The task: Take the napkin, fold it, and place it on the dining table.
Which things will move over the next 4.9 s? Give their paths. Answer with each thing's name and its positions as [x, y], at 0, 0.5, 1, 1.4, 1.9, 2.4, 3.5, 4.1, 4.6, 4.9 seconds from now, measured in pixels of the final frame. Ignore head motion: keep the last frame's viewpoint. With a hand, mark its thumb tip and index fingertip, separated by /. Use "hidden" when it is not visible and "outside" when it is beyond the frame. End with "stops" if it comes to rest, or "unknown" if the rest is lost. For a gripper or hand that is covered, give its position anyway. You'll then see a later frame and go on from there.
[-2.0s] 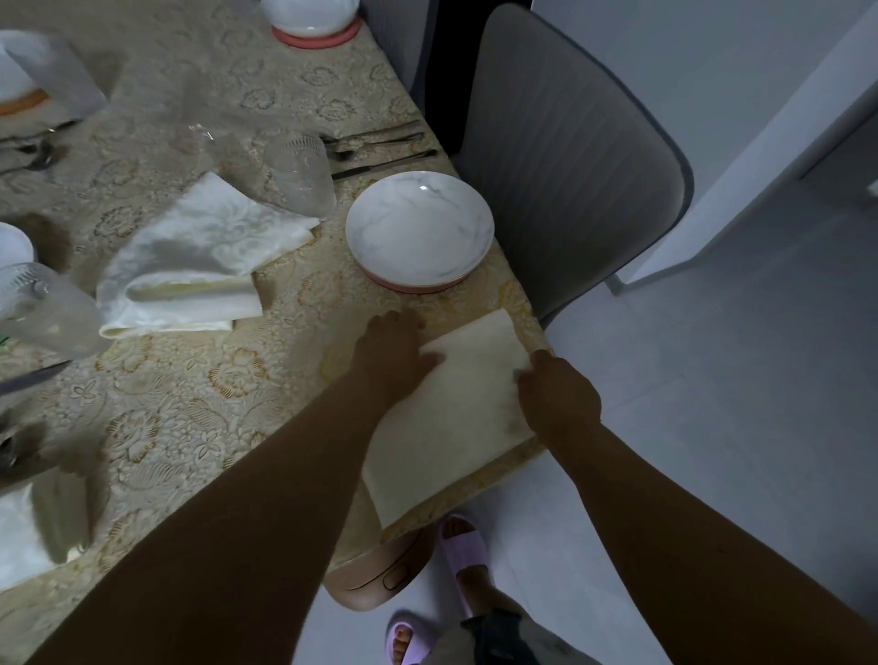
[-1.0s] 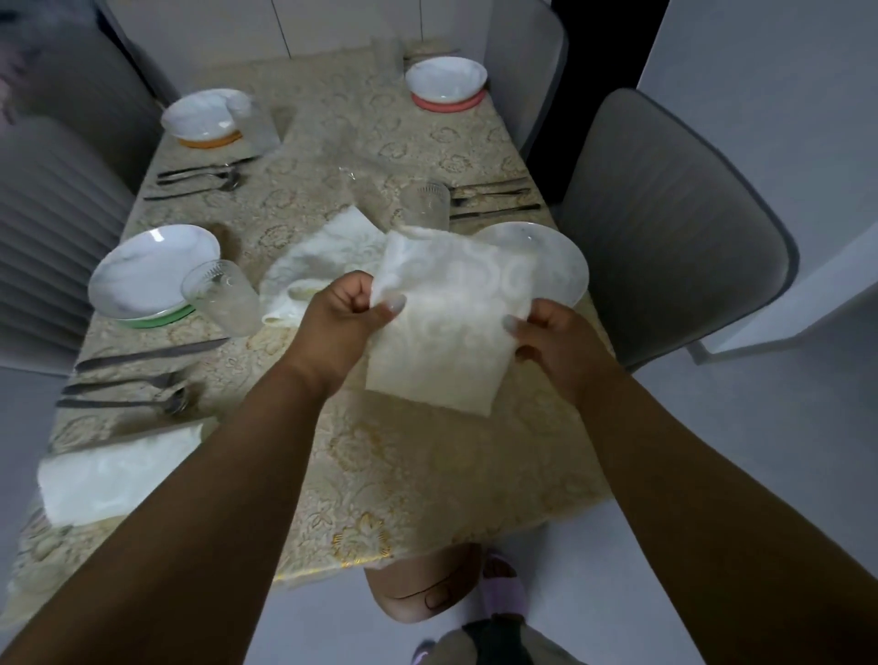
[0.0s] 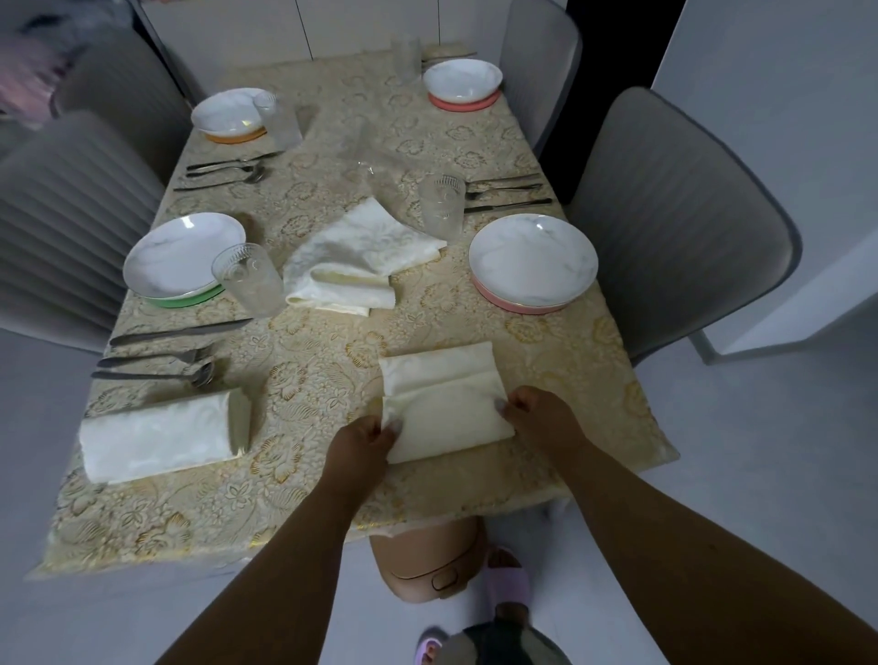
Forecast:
cream cloth napkin: [443, 402] [444, 405] [445, 404] [445, 403] [446, 400] [445, 396] [440, 373] stops
left hand: [397, 417]/[391, 443] [398, 423]/[382, 458] [396, 410]/[385, 427] [403, 418]/[380, 412] [455, 452]/[441, 411] [457, 451]/[443, 409] [389, 359]/[383, 379] [444, 385]/[438, 361] [417, 359]/[413, 349] [423, 362]/[417, 353]
right hand: [495, 400]/[515, 419] [498, 406]/[521, 427] [501, 398]/[512, 415] [501, 398]/[514, 413] [504, 399]/[517, 416] [489, 395]/[503, 380] [473, 345]/[489, 359] [446, 355]/[453, 337] [449, 369]/[451, 340] [433, 362]/[435, 346]

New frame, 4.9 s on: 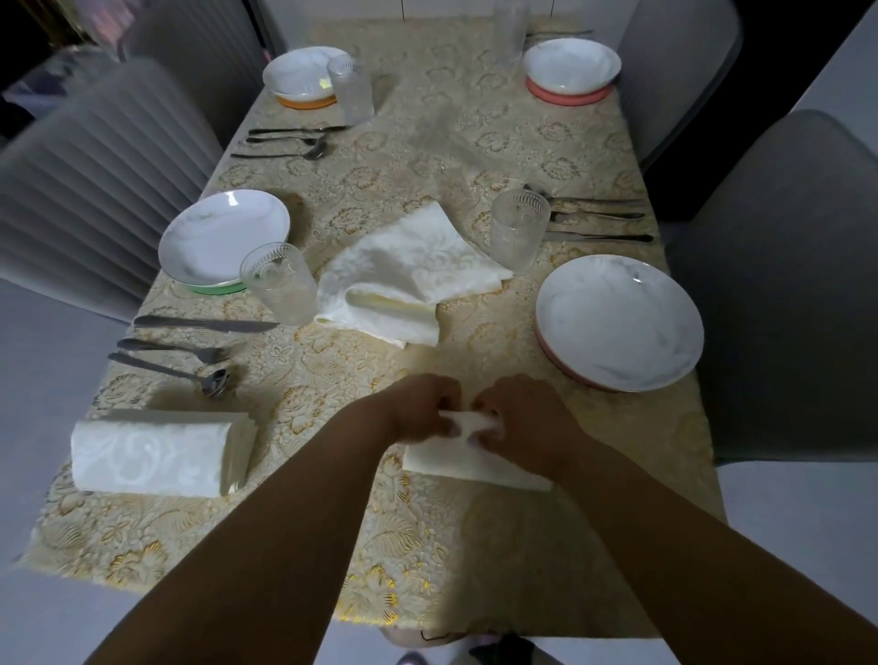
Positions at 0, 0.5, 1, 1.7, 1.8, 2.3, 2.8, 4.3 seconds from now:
cream cloth napkin: [469, 450] [411, 420] [308, 430] [213, 452] [190, 460] [141, 459] [188, 454] outside
folded cream cloth napkin: [160, 454] [160, 454] [160, 454] [160, 454] [160, 454] [163, 439] [166, 425] outside
loose crumpled cream napkin: [405, 274] [405, 274] [412, 276] [455, 355] [444, 385] [431, 389] stops
left hand: [456, 428]/[451, 417] [405, 402]/[415, 399] [299, 407]/[296, 397] [207, 424]/[208, 419] [185, 439]/[188, 422] [121, 458]/[124, 473] [165, 442]/[176, 465] outside
right hand: [467, 431]/[474, 405] [419, 378]/[431, 392] [357, 320]/[355, 315] [355, 402]/[379, 396] [279, 404]/[327, 411] [152, 435]/[181, 439] [146, 468]/[205, 434] outside

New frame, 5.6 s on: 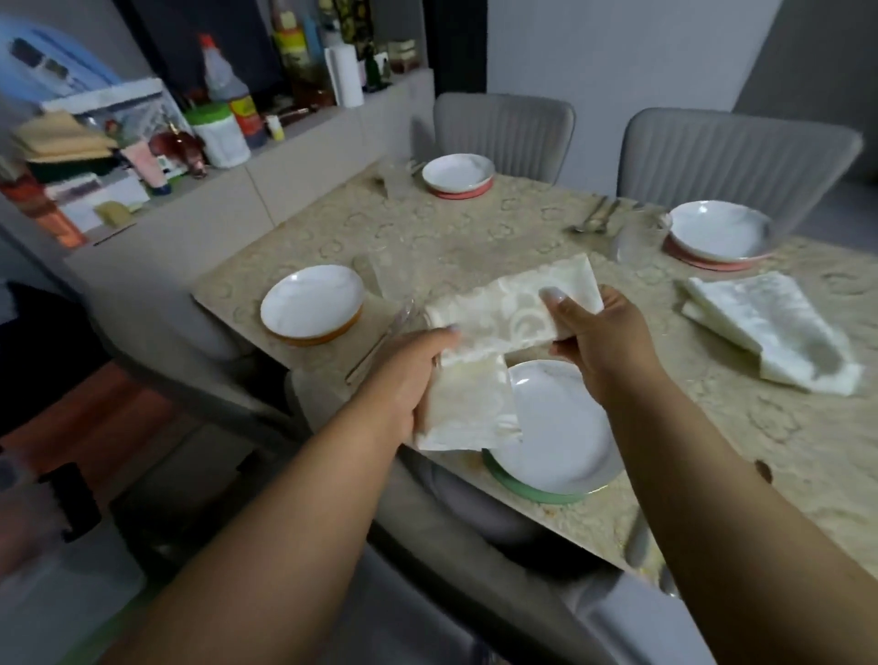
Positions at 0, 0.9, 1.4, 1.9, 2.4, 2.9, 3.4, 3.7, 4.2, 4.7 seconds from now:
cream cloth napkin: [514, 310] [579, 341] [577, 356] [582, 357] [595, 353] [584, 346] stops
folded cream cloth napkin: hidden hidden hidden hidden hidden hidden [353, 287] [328, 292] [287, 235] [332, 239]
folded cream cloth napkin: [466, 404] [520, 348] [524, 320] [498, 306] [496, 300] [414, 280] [345, 289] [320, 294] [234, 275] [247, 253]
left hand: [474, 328]/[475, 340] [538, 313]/[525, 311] [540, 327]/[524, 325] [509, 299]/[500, 302] [501, 289]/[497, 292] [423, 277]/[427, 281] [341, 266]/[363, 282] [312, 275]/[336, 289] [235, 261]/[241, 276] [246, 245]/[255, 258]
right hand: [547, 286]/[555, 298] [609, 340]/[616, 332] [595, 353]/[607, 362] [587, 362]/[619, 354] [545, 294]/[541, 317] [434, 267]/[458, 263] [368, 259]/[375, 282] [343, 262]/[348, 289] [305, 232]/[309, 241] [332, 246]/[336, 247]

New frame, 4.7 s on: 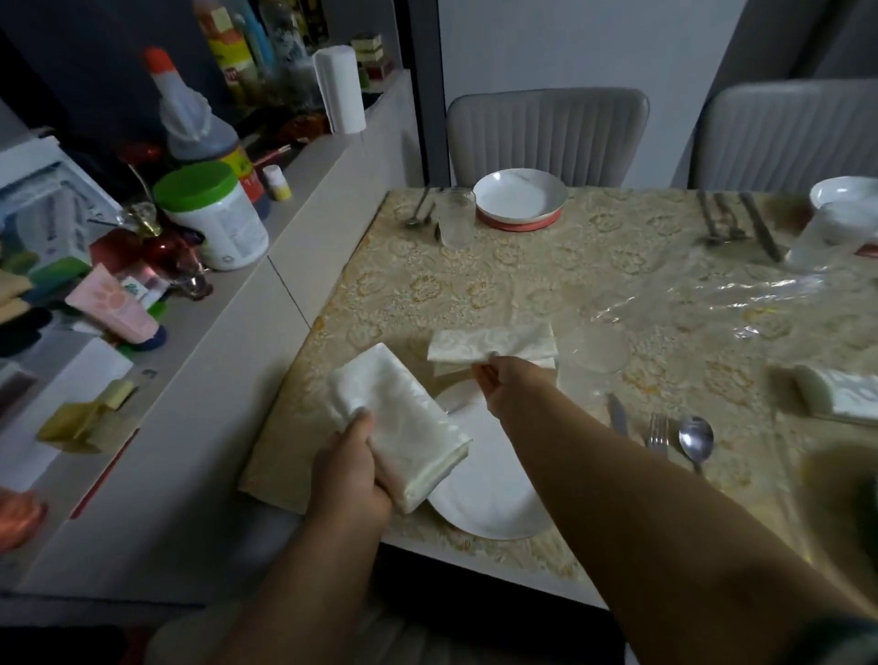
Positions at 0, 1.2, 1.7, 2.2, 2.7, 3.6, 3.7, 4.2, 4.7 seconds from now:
folded cream cloth napkin: [492, 347] [493, 343] [497, 345] [502, 347] [466, 359] stops
folded cream cloth napkin: [398, 425] [410, 397] [410, 401] [421, 400] [547, 391] outside hidden outside outside
left hand: [370, 403]/[381, 416] [388, 378]/[394, 385] [388, 381]/[393, 389] [400, 381]/[405, 387] [516, 369]/[527, 364] unknown
right hand: [480, 354]/[480, 352] [476, 358]/[479, 369] [477, 361]/[479, 363] [477, 341]/[489, 346] [576, 352]/[575, 362] unknown

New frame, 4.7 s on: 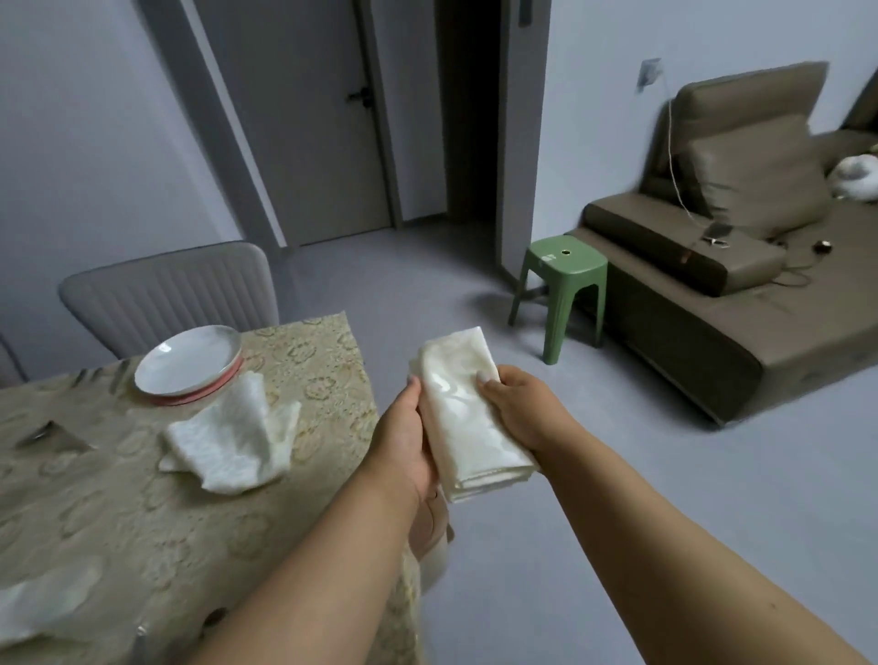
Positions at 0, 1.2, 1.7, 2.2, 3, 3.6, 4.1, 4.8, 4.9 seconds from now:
folded cream cloth napkin: hidden [394, 243] [299, 209] [167, 229] [137, 326] [197, 395] [238, 447] [213, 458] [206, 455]
folded cream cloth napkin: [471, 411] [399, 194] [300, 177] [182, 196] [90, 299] [140, 350] [179, 398] [122, 384] [101, 379]
left hand: [419, 375]/[462, 382] [381, 204]/[387, 201] [309, 185]/[301, 186] [170, 204]/[171, 198] [146, 282]/[130, 294] [199, 357]/[196, 361] [242, 413]/[250, 413] [227, 414]/[241, 423] [225, 413]/[241, 422]
right hand: [480, 372]/[473, 391] [393, 183]/[393, 186] [294, 164]/[290, 173] [166, 182]/[169, 195] [55, 286]/[60, 302] [114, 354]/[123, 350] [157, 405]/[165, 404] [95, 389]/[108, 389] [73, 380]/[88, 385]

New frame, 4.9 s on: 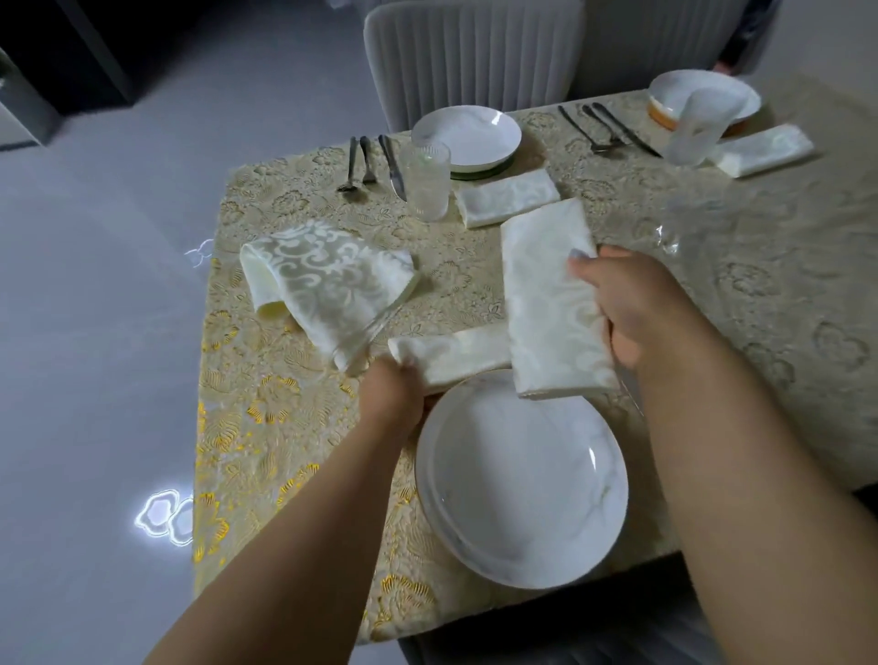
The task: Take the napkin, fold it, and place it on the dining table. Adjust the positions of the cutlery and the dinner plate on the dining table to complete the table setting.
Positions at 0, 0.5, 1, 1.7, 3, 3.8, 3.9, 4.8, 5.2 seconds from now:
folded cream cloth napkin: [556, 299] [578, 331] [627, 337] [859, 363] outside outside outside outside outside
left hand: [407, 355]/[399, 370] [409, 331]/[365, 340] [668, 393]/[611, 342] [844, 423]/[828, 393] outside [872, 251]/outside [863, 258]/[874, 240] outside outside
right hand: [562, 254]/[550, 272] [591, 289]/[580, 299] [679, 267]/[630, 309] outside outside outside outside outside outside

